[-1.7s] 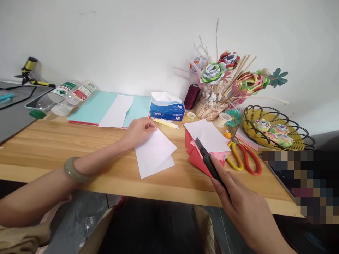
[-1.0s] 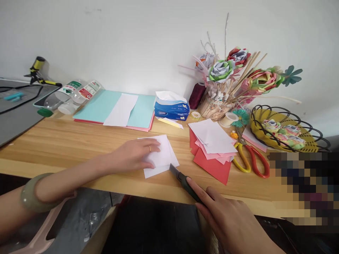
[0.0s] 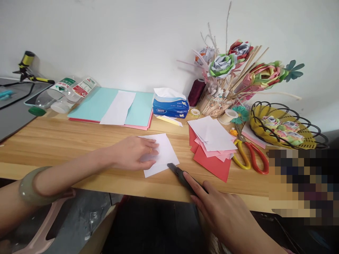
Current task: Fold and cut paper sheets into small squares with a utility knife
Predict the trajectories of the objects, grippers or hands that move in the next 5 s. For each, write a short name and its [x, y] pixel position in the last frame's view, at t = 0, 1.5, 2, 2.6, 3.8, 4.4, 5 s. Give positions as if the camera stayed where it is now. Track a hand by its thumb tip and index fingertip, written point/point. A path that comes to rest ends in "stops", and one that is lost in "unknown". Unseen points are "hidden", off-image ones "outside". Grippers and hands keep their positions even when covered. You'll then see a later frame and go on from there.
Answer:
dark green utility knife: [185, 181] [184, 172] [183, 169] [182, 166] [179, 158] [178, 151] [188, 140]
left hand: [154, 160]/[156, 159] [161, 154]/[169, 141] [161, 153]/[169, 141] [161, 154]/[169, 142] [161, 155]/[164, 137] [160, 154]/[164, 135] [158, 149]/[160, 133]
right hand: [196, 195]/[187, 172] [191, 182]/[183, 163] [191, 178]/[183, 161] [189, 176]/[182, 159] [184, 167]/[178, 150] [182, 159]/[176, 143] [191, 152]/[188, 135]

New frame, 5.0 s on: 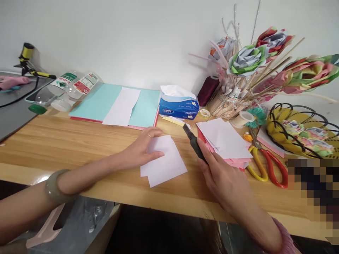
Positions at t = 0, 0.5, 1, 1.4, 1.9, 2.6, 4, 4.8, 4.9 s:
dark green utility knife: [197, 147] [231, 171] [275, 190] [252, 184] [220, 188] [214, 184] [195, 205] [204, 199] [204, 198]
small folded white paper: [157, 155] [155, 150] [221, 138] [212, 132] stops
small folded white paper: [166, 167] [166, 167] [166, 167] [170, 162] [164, 165] [156, 174] [159, 172] [164, 173] [164, 173]
left hand: [164, 156]/[167, 137] [151, 159]/[155, 157] [214, 140]/[220, 136] [175, 179]/[176, 157] [168, 179]/[169, 163] [166, 157]/[160, 150] [159, 150]/[154, 151] [175, 172]/[178, 151] [176, 172]/[178, 151]
right hand: [201, 160]/[198, 141] [234, 185]/[237, 158] [275, 209]/[283, 181] [253, 200]/[258, 171] [229, 202]/[222, 174] [224, 199]/[213, 171] [219, 225]/[200, 197] [220, 218]/[209, 191] [220, 219]/[209, 191]

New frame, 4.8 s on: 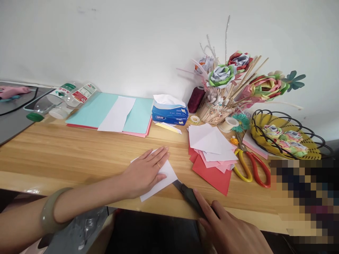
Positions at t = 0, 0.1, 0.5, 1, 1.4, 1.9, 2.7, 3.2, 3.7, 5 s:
dark green utility knife: [192, 199] [192, 199] [193, 200] [192, 198] [193, 197] [194, 196] [188, 188] [184, 197] [184, 195] [179, 178]
right hand: [207, 217]/[196, 191] [207, 218]/[196, 191] [209, 220]/[198, 192] [209, 217]/[197, 191] [209, 215]/[197, 189] [209, 213]/[197, 188] [199, 199]/[191, 177] [194, 211]/[188, 187] [198, 209]/[189, 186] [188, 187]/[183, 170]

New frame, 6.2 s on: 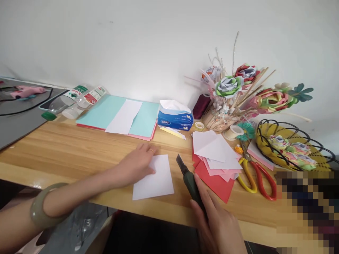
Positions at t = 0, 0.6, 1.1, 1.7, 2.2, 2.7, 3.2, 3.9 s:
dark green utility knife: [192, 187] [231, 223] [289, 210] [266, 176] [270, 186] stops
small folded white paper: [154, 177] [204, 150] [210, 148] hidden hidden hidden hidden hidden
stack of white, pink and red paper squares: [216, 159] [216, 159] [216, 159] [212, 157] [213, 164] [193, 162] [180, 145] [134, 103]
left hand: [151, 168]/[158, 152] [204, 146]/[199, 138] [227, 192]/[228, 160] [212, 148]/[207, 140] [213, 153]/[210, 152] [194, 157]/[187, 145] [179, 140]/[173, 128] [128, 102]/[124, 91]
right hand: [196, 200]/[197, 175] [236, 241]/[241, 213] [284, 217]/[297, 200] [253, 171]/[256, 161] [215, 158]/[225, 147] [216, 155]/[218, 139] [214, 150]/[210, 140] [179, 140]/[181, 136]

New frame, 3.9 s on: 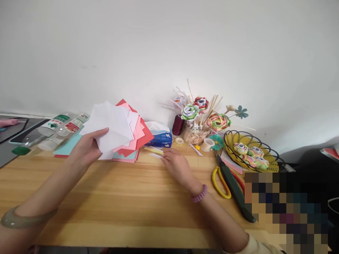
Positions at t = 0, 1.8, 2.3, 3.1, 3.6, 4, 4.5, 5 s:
stack of white, pink and red paper squares: [115, 129] [154, 160] [161, 129] stops
long white paper strip: [107, 142] [107, 142] [110, 140] [133, 145] [267, 168] [254, 148] [252, 151] [252, 151]
large light blue paper sheet: [70, 145] [70, 145] [70, 145] [84, 156] [94, 153] [94, 153] [116, 168] [120, 214]
left hand: [110, 129]/[106, 120] [145, 161]/[144, 151] [111, 164]/[112, 150] [125, 175]/[138, 166] unknown
right hand: [160, 157]/[162, 154] [151, 165]/[155, 160] [162, 125]/[167, 120] [148, 180]/[140, 173] [282, 167]/[284, 157] [262, 142]/[270, 136] [155, 159]/[140, 146] [175, 238]/[157, 240]

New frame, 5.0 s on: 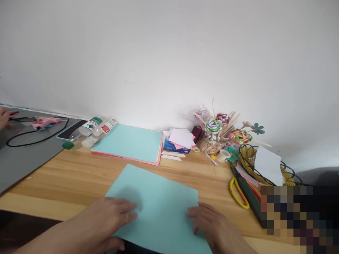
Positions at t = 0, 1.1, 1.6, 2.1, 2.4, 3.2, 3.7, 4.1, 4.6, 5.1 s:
large light blue paper sheet: [157, 210] [150, 203] [153, 205] [155, 201] [157, 200] [154, 203] [150, 204] stops
left hand: [126, 253]/[146, 216] [155, 189]/[163, 184] [148, 187]/[156, 176] [145, 192]/[156, 178] [142, 192]/[154, 180] [144, 191]/[154, 181] [145, 190]/[152, 181] stops
right hand: [207, 238]/[192, 238] [192, 201]/[183, 192] [187, 200]/[179, 190] [185, 200]/[177, 188] [192, 197]/[188, 182] [188, 218]/[189, 198] [185, 240]/[189, 208] [193, 242]/[198, 207] [191, 242]/[198, 206] [192, 248]/[199, 207]

